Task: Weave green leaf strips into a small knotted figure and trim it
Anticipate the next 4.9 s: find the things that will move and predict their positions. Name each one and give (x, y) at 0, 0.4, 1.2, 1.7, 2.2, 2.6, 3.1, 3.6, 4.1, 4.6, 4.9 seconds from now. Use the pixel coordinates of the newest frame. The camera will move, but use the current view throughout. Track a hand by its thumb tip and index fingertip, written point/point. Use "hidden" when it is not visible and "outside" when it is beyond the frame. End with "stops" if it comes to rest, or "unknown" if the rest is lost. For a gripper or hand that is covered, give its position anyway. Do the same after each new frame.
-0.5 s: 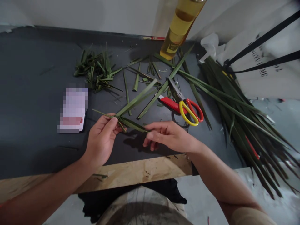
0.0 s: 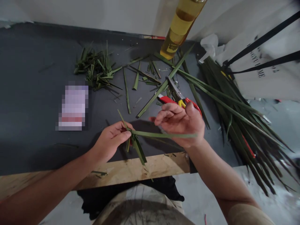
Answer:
knotted green leaf figure: (133, 133) (134, 136) (131, 132) (134, 134) (136, 135) (138, 138) (138, 138) (140, 140) (140, 141) (140, 144) (143, 132)
left hand: (135, 134)/(132, 132) (135, 137)/(134, 135) (132, 131)/(130, 128) (134, 135)/(132, 132) (136, 137)/(133, 135) (138, 140)/(136, 143) (137, 140)/(138, 142) (141, 144)/(142, 146) (142, 144)/(138, 136) (142, 147)/(136, 134) (136, 124)/(136, 123)
right hand: (186, 102)/(158, 110) (148, 137)/(143, 134) (193, 121)/(150, 102) (154, 124)/(152, 118) (145, 136)/(136, 134) (141, 141)/(138, 140) (140, 139)/(142, 139) (142, 143)/(142, 134) (140, 145)/(133, 128) (139, 151)/(142, 145) (143, 132)/(146, 127)

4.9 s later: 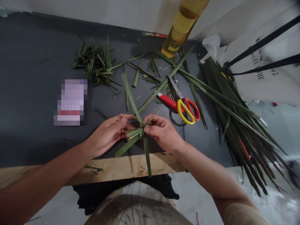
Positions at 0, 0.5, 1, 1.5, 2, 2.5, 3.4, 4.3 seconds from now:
knotted green leaf figure: (141, 129) (140, 124) (134, 127) (134, 130) (132, 136) (131, 136) (130, 130) (133, 131)
left hand: (134, 121)/(135, 120) (134, 132)/(137, 132) (135, 132)/(132, 135) (138, 136)/(134, 134) (135, 142)/(131, 141) (134, 141)/(131, 141) (137, 137)/(133, 135) (134, 133)/(130, 136)
right hand: (141, 130)/(144, 125) (142, 124)/(149, 123) (136, 128)/(139, 129) (137, 131)/(137, 132) (139, 143)/(133, 142) (140, 145)/(131, 143) (144, 134)/(130, 137) (135, 136)/(133, 133)

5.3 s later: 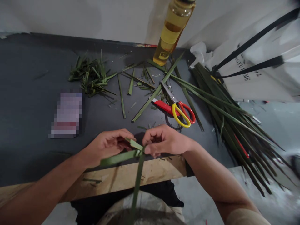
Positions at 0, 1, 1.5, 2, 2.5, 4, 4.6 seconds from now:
knotted green leaf figure: (140, 152) (130, 140) (127, 134) (130, 137) stops
left hand: (131, 150)/(133, 144) (132, 146)/(129, 133) (128, 137)/(125, 126) (130, 142)/(130, 128) (129, 139)/(131, 137) stops
right hand: (139, 154)/(143, 151) (139, 136)/(138, 118) (143, 124)/(146, 121) (135, 134)/(133, 134) (138, 134)/(133, 133) (139, 123)/(137, 123) (144, 126)/(136, 118)

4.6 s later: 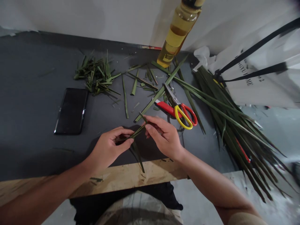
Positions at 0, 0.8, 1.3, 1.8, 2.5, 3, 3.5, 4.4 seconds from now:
knotted green leaf figure: (133, 136) (132, 133) (132, 134) (132, 134) (133, 136) (132, 138) (133, 137) (135, 142)
left hand: (133, 138)/(135, 135) (132, 137)/(134, 132) (132, 137)/(133, 128) (132, 137)/(133, 122) (132, 139)/(137, 134) (131, 140)/(137, 136) (132, 139)/(137, 136) (133, 146)/(138, 144)
right hand: (147, 126)/(140, 118) (148, 131)/(143, 134) (148, 127)/(142, 123) (147, 130)/(138, 130) (150, 129)/(139, 130) (149, 129)/(140, 130) (148, 128)/(141, 130) (150, 133)/(144, 134)

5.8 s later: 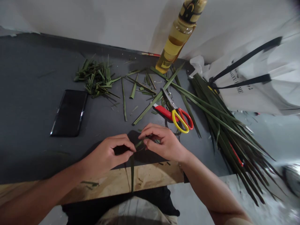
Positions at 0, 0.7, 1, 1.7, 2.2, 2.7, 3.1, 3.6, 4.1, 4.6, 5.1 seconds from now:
knotted green leaf figure: (136, 146) (138, 150) (137, 151) (135, 151) (135, 148) (138, 140) (132, 139) (132, 138) (130, 135) (128, 133) (131, 139)
left hand: (131, 150)/(135, 154) (132, 152)/(135, 156) (133, 154)/(135, 155) (133, 153)/(135, 151) (132, 150)/(139, 153) (130, 145)/(137, 146) (130, 140)/(129, 133) (128, 140)/(129, 135) (128, 138)/(127, 131) (127, 135)/(126, 130) (131, 141)/(130, 137)
right hand: (145, 141)/(139, 142) (149, 144)/(142, 150) (150, 146)/(142, 151) (146, 144)/(136, 144) (140, 145)/(133, 137) (142, 143)/(140, 128) (139, 140)/(134, 119) (133, 142)/(134, 142) (127, 149)/(137, 153) (131, 152)/(135, 157) (130, 158)/(147, 163)

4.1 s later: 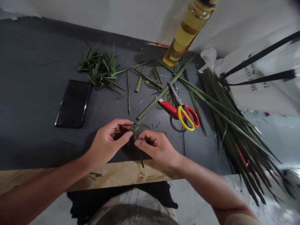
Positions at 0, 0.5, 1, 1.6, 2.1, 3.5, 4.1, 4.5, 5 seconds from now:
knotted green leaf figure: (135, 129) (132, 127) (135, 133) (138, 137) (138, 138) (136, 134) (135, 134) (137, 138) (137, 138)
left hand: (132, 132)/(131, 126) (131, 130)/(130, 124) (135, 136)/(134, 131) (139, 143)/(138, 134) (140, 144)/(137, 136) (137, 139)/(136, 131) (139, 141)/(136, 134) (139, 146)/(137, 134) (138, 137)/(135, 134)
right hand: (132, 143)/(140, 148) (135, 146)/(138, 152) (134, 152)/(151, 158) (138, 133)/(140, 133) (139, 135)/(141, 129) (132, 144)/(141, 150) (135, 144)/(144, 150) (139, 146)/(147, 152) (136, 152)/(146, 159)

